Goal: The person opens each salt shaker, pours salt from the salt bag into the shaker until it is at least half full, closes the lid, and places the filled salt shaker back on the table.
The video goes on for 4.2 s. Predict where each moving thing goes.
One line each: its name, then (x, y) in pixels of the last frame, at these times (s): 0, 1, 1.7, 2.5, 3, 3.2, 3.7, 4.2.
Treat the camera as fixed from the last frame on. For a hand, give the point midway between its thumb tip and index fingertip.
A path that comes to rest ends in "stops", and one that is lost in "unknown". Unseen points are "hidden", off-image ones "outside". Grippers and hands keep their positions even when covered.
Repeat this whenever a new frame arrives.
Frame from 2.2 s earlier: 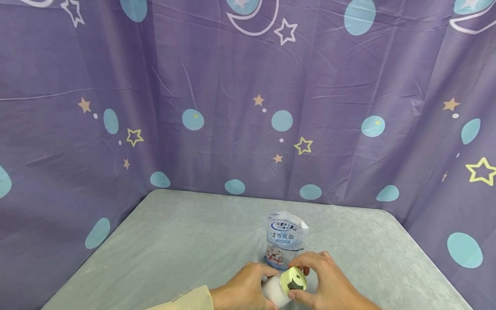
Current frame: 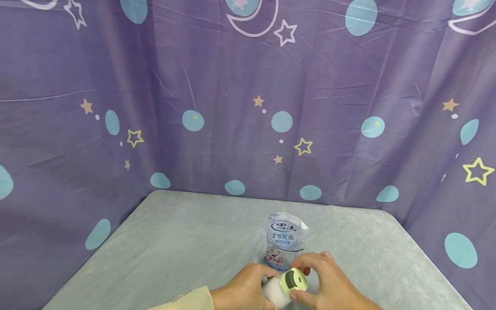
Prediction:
light green shaker lid: (294, 281) (294, 279) (294, 280) (293, 279) (293, 280) (293, 279) (288, 278) (278, 276)

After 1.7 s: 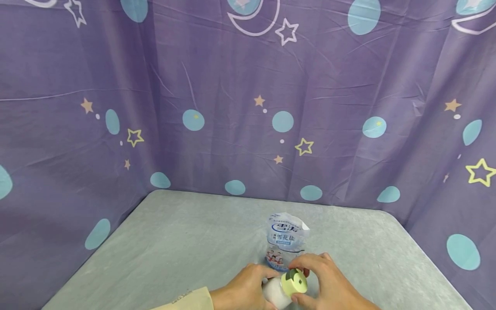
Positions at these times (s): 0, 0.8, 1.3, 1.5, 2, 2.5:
light green shaker lid: (295, 282) (294, 281) (294, 282) (293, 281) (289, 279) (278, 277)

